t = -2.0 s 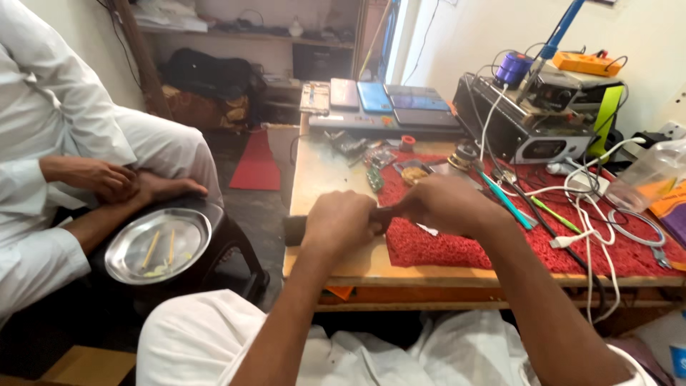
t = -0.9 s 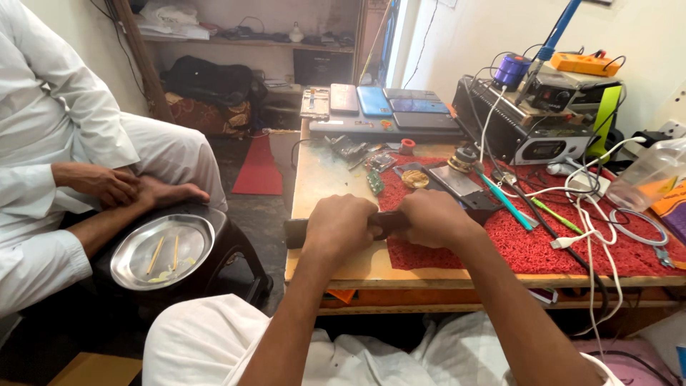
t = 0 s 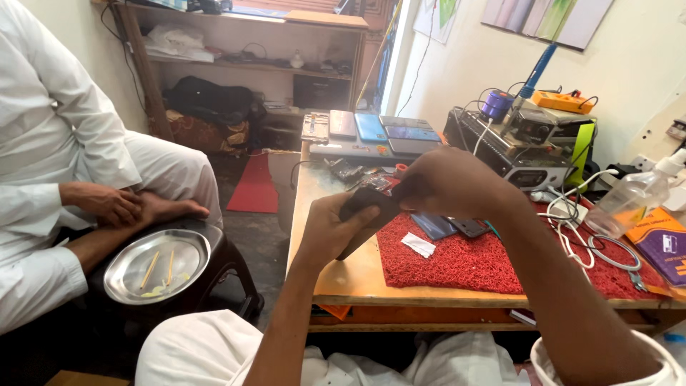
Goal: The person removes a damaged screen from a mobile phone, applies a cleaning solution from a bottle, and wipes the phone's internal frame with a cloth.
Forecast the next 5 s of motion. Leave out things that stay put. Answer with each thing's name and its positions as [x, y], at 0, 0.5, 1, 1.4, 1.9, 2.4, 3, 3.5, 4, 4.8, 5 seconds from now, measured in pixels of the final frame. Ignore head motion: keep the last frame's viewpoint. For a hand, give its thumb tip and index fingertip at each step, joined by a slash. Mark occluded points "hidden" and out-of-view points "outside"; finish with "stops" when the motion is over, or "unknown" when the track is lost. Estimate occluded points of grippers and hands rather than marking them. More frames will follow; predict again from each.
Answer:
black mobile phone: [362, 220] [347, 221] [346, 219] [345, 220] [344, 223] [346, 225] [344, 222] [347, 226] [348, 225] [342, 226] [348, 225]
thin black plastic sheet: [405, 195] [414, 212] [410, 222] [413, 227] [400, 199] [400, 199] [405, 258] [401, 271] [405, 269] [405, 259] [410, 264]
left hand: [375, 211]/[376, 200] [349, 201]/[354, 194] [347, 200]/[354, 194] [346, 201]/[353, 195] [355, 206]/[356, 177] [374, 214]/[361, 195] [371, 206]/[361, 181] [369, 213]/[362, 193] [369, 209]/[357, 193] [367, 204]/[356, 177] [372, 207]/[360, 183]
right hand: [408, 205]/[404, 202] [384, 198]/[381, 183] [379, 207]/[379, 192] [377, 206]/[378, 191] [385, 208]/[382, 194] [386, 208]/[380, 190] [370, 228]/[375, 215] [370, 233]/[374, 221] [491, 254]/[495, 244] [436, 382]/outside [447, 358]/[445, 357]

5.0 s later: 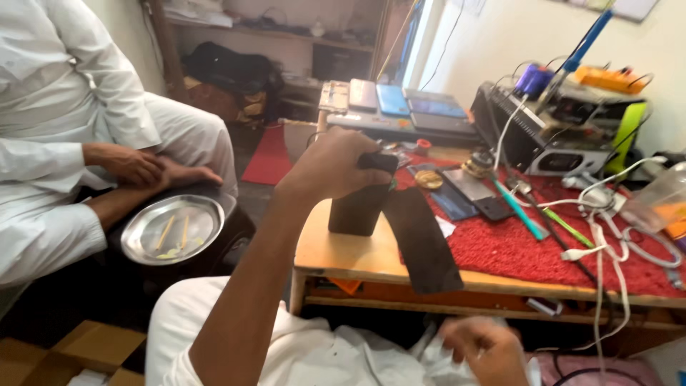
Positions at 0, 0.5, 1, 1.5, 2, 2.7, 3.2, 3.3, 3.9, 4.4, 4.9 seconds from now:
black mobile phone: [360, 198] [360, 198] [360, 196] [359, 197] [360, 199] [334, 212] [338, 219] stops
thin black plastic sheet: [421, 240] [419, 242] [418, 261] [421, 258] [420, 263] [374, 195] [366, 201] [363, 204] [430, 195] [434, 203] [401, 212]
left hand: [385, 180]/[374, 156] [388, 182]/[375, 156] [387, 180]/[376, 153] [385, 180]/[374, 155] [386, 182]/[367, 167] [309, 206]/[311, 198] [350, 226]/[343, 187] [357, 224]/[348, 213] stops
right hand: [452, 336]/[450, 335] [404, 214]/[407, 201] [385, 218]/[378, 208] [388, 214]/[381, 205] [383, 221]/[380, 213] [377, 209]/[371, 203] [379, 214]/[368, 211] [378, 214]/[368, 212] [395, 203]/[383, 205] [394, 208]/[384, 206] [391, 220]/[385, 204]

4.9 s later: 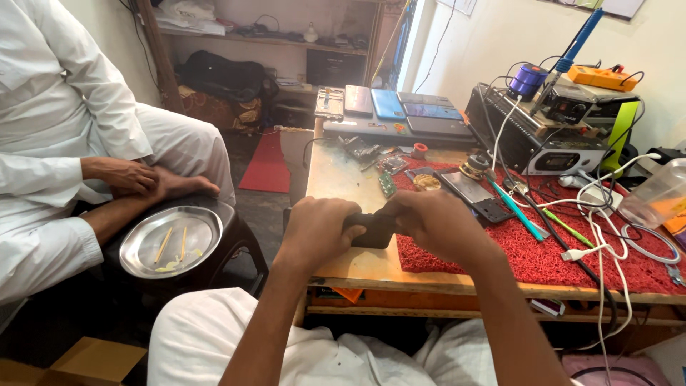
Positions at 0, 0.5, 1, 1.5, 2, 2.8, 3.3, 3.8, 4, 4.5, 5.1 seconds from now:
black mobile phone: [343, 228] [343, 228] [344, 229] [345, 229] [343, 230] [344, 230] [346, 230] [352, 219] [365, 201] [384, 212] [377, 213]
thin black plastic sheet: [405, 220] [428, 233] [427, 233] [428, 237] [426, 239] [428, 256] [428, 261] [435, 246] [440, 220] [442, 188] [385, 150]
left hand: [362, 231]/[352, 223] [363, 232]/[352, 222] [362, 232]/[354, 222] [363, 232]/[353, 223] [362, 233]/[353, 222] [363, 234]/[355, 224] [364, 233]/[355, 224] [357, 218]/[347, 199] [366, 202]/[361, 189] [382, 202]/[382, 191] [372, 195]/[373, 185]
right hand: [395, 228]/[388, 212] [393, 236]/[385, 218] [395, 237]/[384, 218] [402, 248]/[389, 222] [408, 242]/[401, 230] [408, 242]/[398, 230] [407, 243]/[399, 231] [417, 228]/[414, 217] [427, 204]/[416, 181] [432, 178]/[436, 150] [392, 136]/[394, 113]

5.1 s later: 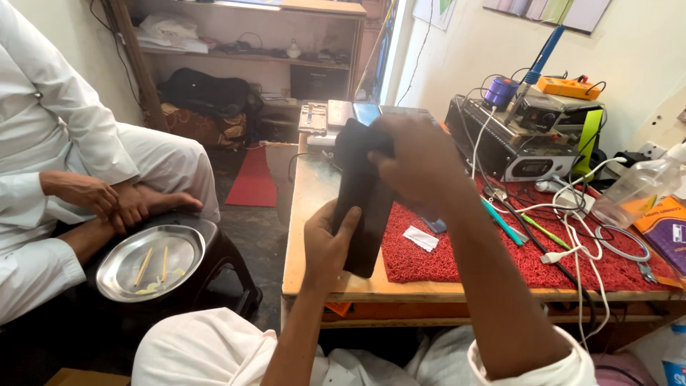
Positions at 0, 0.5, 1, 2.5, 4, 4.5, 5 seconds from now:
black mobile phone: [362, 227] [363, 224] [365, 225] [367, 226] [346, 216] [339, 218] [347, 227]
thin black plastic sheet: [367, 166] [415, 201] [413, 250] [404, 300] [401, 306] [387, 301] [377, 311]
left hand: [357, 210]/[358, 200] [358, 213]/[360, 200] [359, 213]/[361, 203] [360, 213]/[362, 204] [331, 204]/[341, 201] [322, 207]/[331, 202] [322, 214]/[331, 210]
right hand: [373, 153]/[373, 131] [414, 182]/[418, 162] [409, 233]/[409, 216] [387, 264]/[395, 253] [392, 265]/[399, 262] [386, 255]/[396, 255] [368, 272]/[384, 254]

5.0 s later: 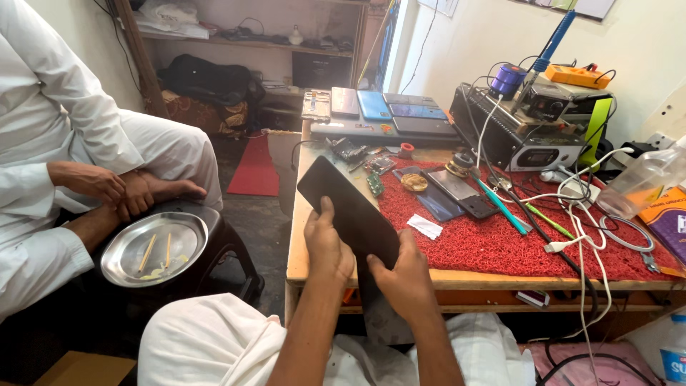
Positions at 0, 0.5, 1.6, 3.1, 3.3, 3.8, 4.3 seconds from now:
black mobile phone: [349, 211] [355, 214] [364, 196] [358, 202] stops
thin black plastic sheet: [379, 295] [381, 298] [443, 204] [415, 243] [416, 246] [413, 257] [403, 270]
left hand: [325, 199]/[333, 195] [334, 206]/[338, 200] [367, 203]/[362, 189] [363, 204]/[360, 184] [364, 204]/[363, 188] stops
right hand: [371, 257]/[387, 239] [373, 249]/[394, 218] [410, 203]/[390, 163] [383, 224]/[391, 215] [385, 225]/[390, 218] [384, 238]/[386, 231] [376, 251]/[378, 241]

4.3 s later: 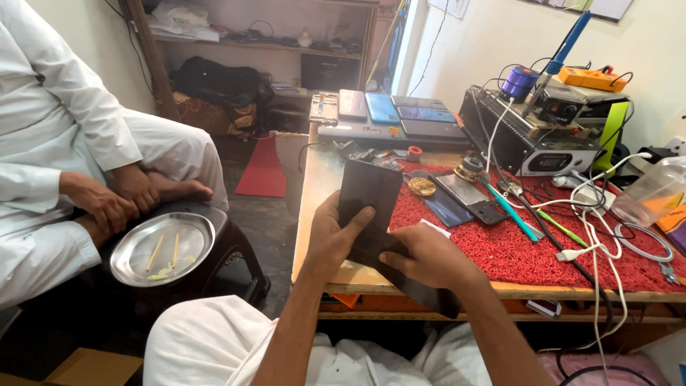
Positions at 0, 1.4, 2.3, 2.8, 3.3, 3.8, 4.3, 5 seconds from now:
black mobile phone: [367, 211] [356, 218] [427, 213] [442, 249] [421, 247] [441, 245] [359, 211] [371, 201]
thin black plastic sheet: [409, 279] [436, 241] [488, 191] [486, 212] [486, 201] [485, 191] [438, 189] [439, 223]
clear plastic spray bottle: [650, 191] [640, 186] [449, 277] [441, 304] [445, 304] [443, 306] [581, 166] [573, 184]
left hand: [371, 211]/[370, 196] [360, 209]/[351, 196] [430, 229]/[417, 229] [449, 255]/[424, 251] [444, 248]/[429, 242] [437, 250]/[428, 249] [368, 210]/[350, 195] [379, 194]/[372, 184]
right hand: [383, 259]/[385, 249] [621, 176]/outside [423, 281]/[469, 212] [428, 277]/[478, 216] [446, 263]/[474, 208] [460, 248]/[491, 199] [604, 130]/[684, 90] [520, 144]/[541, 110]

